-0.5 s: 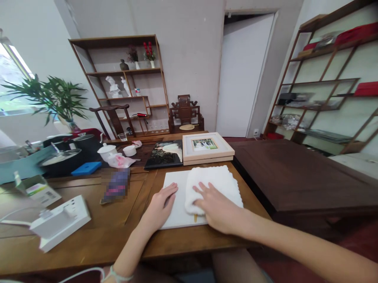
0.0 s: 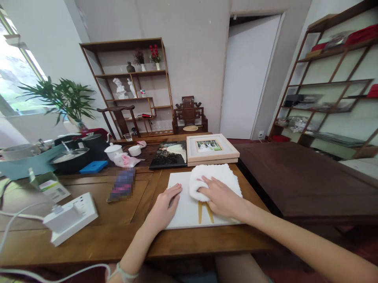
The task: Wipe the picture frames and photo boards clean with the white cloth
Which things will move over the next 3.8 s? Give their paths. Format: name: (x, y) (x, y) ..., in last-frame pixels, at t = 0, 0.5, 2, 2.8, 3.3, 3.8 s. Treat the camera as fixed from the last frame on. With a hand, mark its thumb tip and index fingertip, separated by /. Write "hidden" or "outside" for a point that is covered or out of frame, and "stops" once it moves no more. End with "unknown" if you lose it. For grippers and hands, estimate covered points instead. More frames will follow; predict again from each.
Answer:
white fluffy cloth: (214, 182) (213, 208) (211, 154) (220, 170) (244, 204) (223, 175)
right hand: (213, 200)/(196, 192) (211, 239)/(199, 236) (214, 163)/(207, 157) (226, 178)/(211, 170) (262, 227)/(236, 225) (234, 190)/(213, 187)

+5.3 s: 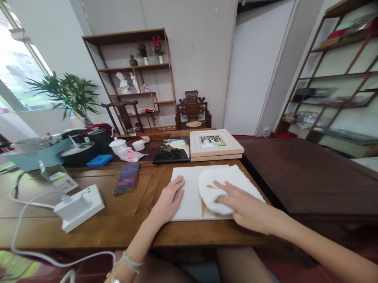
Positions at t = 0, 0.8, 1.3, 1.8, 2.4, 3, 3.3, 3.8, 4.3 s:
white fluffy cloth: (226, 187) (220, 193) (201, 181) (225, 181) (206, 167) (244, 198) (233, 182) (234, 182) (227, 175)
left hand: (184, 190)/(188, 182) (183, 190)/(187, 182) (180, 185)/(182, 172) (185, 189)/(189, 184) stops
right hand: (243, 213)/(214, 205) (230, 215)/(205, 212) (203, 204)/(188, 201) (231, 180)/(224, 188) (201, 173)/(193, 175) (263, 224)/(235, 224) (247, 201)/(224, 197) (248, 201)/(224, 200) (228, 187)/(209, 182)

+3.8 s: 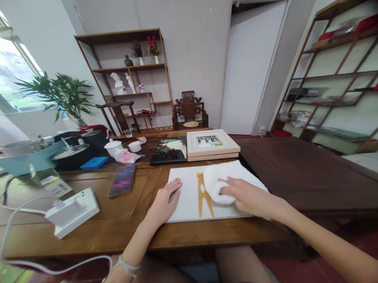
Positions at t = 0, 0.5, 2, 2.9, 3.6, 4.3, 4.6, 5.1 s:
white fluffy cloth: (230, 182) (223, 175) (210, 205) (200, 206) (185, 169) (224, 168) (244, 204) (225, 173)
right hand: (244, 200)/(221, 200) (224, 187)/(206, 182) (209, 237)/(196, 234) (215, 224)/(198, 239) (188, 180)/(178, 182) (232, 181)/(214, 178) (257, 231)/(232, 232) (224, 185)/(213, 186)

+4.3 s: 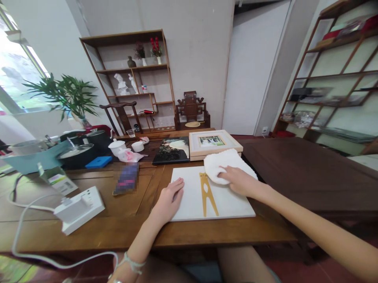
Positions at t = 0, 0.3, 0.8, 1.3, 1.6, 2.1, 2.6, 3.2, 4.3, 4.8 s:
white fluffy cloth: (227, 167) (248, 204) (229, 173) (252, 206) (230, 175) (235, 206) (218, 175) (224, 199) (218, 183) (199, 182)
left hand: (184, 190)/(187, 183) (184, 190)/(187, 183) (184, 190)/(186, 182) (184, 190)/(188, 183) (184, 190)/(188, 183) (184, 190)/(189, 183) (184, 190)/(188, 183) (184, 190)/(188, 183) (183, 189)/(186, 181) (178, 184)/(180, 172)
right hand: (235, 181)/(217, 178) (261, 230)/(236, 232) (227, 185)/(216, 186) (261, 229)/(252, 233) (227, 183)/(221, 186) (243, 237)/(228, 239) (206, 179)/(201, 181) (233, 220)/(223, 221) (218, 194)/(212, 196) (192, 206)/(186, 202)

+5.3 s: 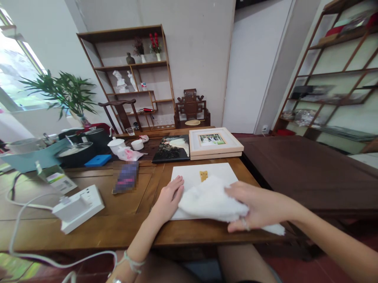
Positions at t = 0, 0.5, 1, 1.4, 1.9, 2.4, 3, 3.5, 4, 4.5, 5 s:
white fluffy cloth: (216, 201) (192, 164) (215, 166) (247, 151) (233, 181) (231, 178) (248, 206) (226, 169) (252, 212) (224, 170) (220, 209)
right hand: (232, 224)/(227, 211) (197, 172)/(185, 173) (216, 171)/(205, 173) (252, 162)/(239, 160) (245, 199)/(224, 199) (242, 195)/(223, 192) (273, 234)/(250, 240) (229, 179)/(212, 178) (273, 238)/(252, 242) (219, 176)/(207, 174) (238, 244)/(214, 245)

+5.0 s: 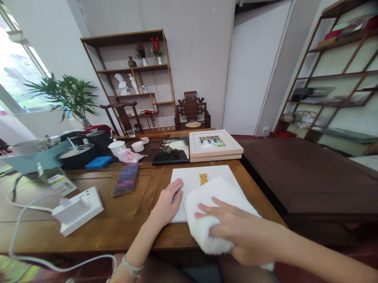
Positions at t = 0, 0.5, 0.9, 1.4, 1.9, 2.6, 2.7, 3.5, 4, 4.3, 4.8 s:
white fluffy cloth: (219, 212) (211, 176) (211, 210) (206, 176) (205, 214) (191, 159) (189, 170) (241, 191) (228, 171) (229, 176) (235, 188)
right hand: (237, 248)/(212, 249) (205, 188)/(193, 183) (225, 246)/(206, 249) (200, 188)/(187, 181) (220, 240)/(207, 247) (199, 170)/(189, 172) (194, 178)/(184, 180) (255, 210)/(230, 211) (240, 184)/(218, 183) (240, 194)/(219, 190) (244, 206)/(226, 205)

